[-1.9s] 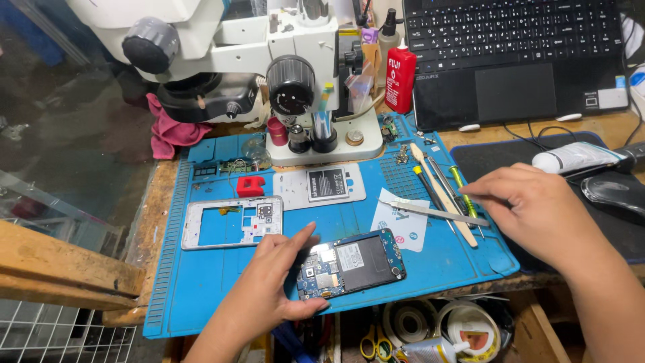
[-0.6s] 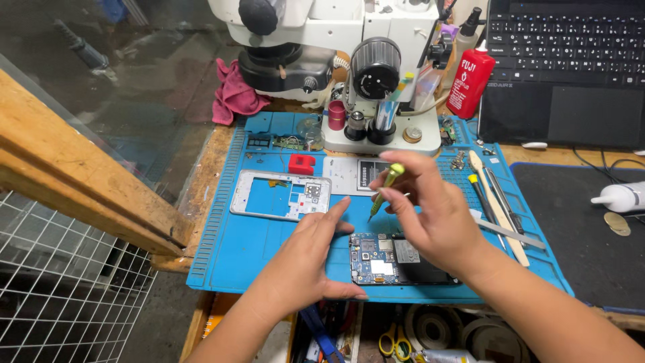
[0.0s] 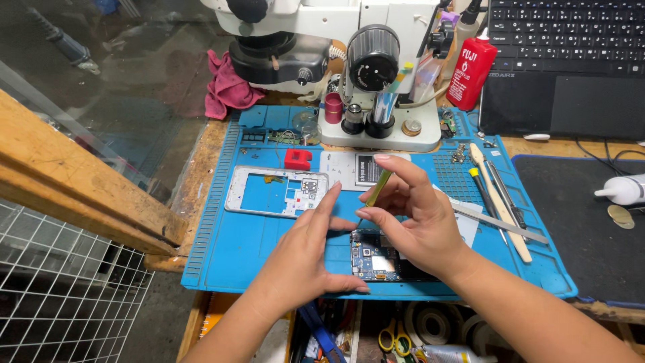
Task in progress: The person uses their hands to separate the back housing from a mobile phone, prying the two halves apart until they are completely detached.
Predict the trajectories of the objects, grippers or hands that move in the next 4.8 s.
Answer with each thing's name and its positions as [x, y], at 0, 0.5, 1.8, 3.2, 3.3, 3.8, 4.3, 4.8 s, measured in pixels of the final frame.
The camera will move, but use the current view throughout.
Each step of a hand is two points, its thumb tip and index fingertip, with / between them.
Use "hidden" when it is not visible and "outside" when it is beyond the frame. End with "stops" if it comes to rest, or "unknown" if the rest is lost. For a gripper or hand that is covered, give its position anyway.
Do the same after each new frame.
green precision screwdriver: [376, 193] [364, 194] [359, 198] [362, 207] [360, 206] [364, 209] [365, 204] [363, 203]
right hand: [367, 216]/[380, 162] [357, 220]/[363, 169] [358, 210]/[353, 189] [370, 206]/[356, 182] [368, 211]/[355, 185] [365, 213]/[351, 186] [374, 201]/[359, 177] [363, 213]/[352, 183]

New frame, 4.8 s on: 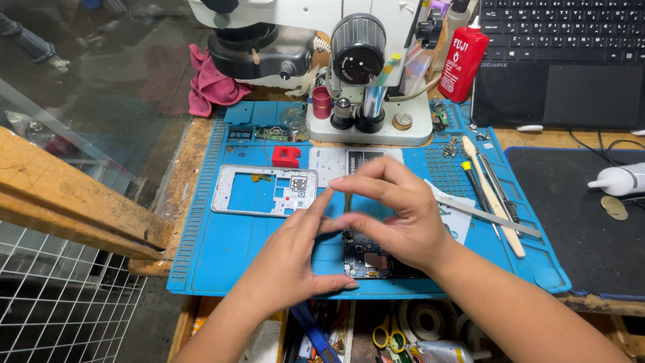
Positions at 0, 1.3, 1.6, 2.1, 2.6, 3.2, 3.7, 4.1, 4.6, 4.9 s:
green precision screwdriver: [348, 205] [339, 208] [341, 208] [344, 209] [340, 210] [342, 207] [358, 189] [360, 228] stops
left hand: [354, 289]/[330, 182] [348, 288]/[324, 186] [350, 289]/[325, 184] [351, 287]/[326, 186] [353, 287]/[325, 183] [351, 287]/[317, 178] [354, 280]/[327, 186] [351, 287]/[316, 180] unknown
right hand: [349, 215]/[335, 185] [351, 226]/[334, 194] [348, 213]/[330, 183] [346, 219]/[331, 188] [350, 223]/[324, 191] [344, 222]/[327, 186] [352, 201]/[350, 157] [358, 231]/[344, 225] stops

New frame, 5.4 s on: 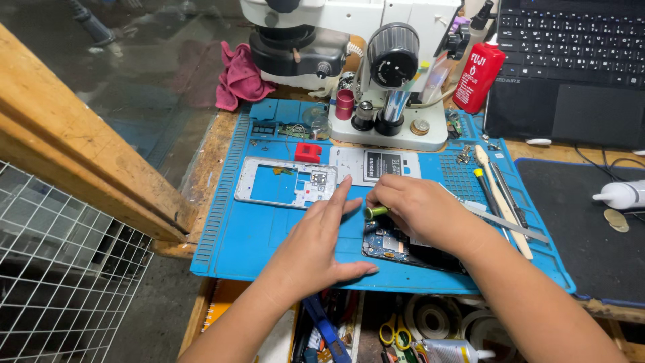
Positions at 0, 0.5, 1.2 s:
left hand: [372, 273]/[346, 177] [374, 262]/[354, 178] [376, 259]/[355, 174]

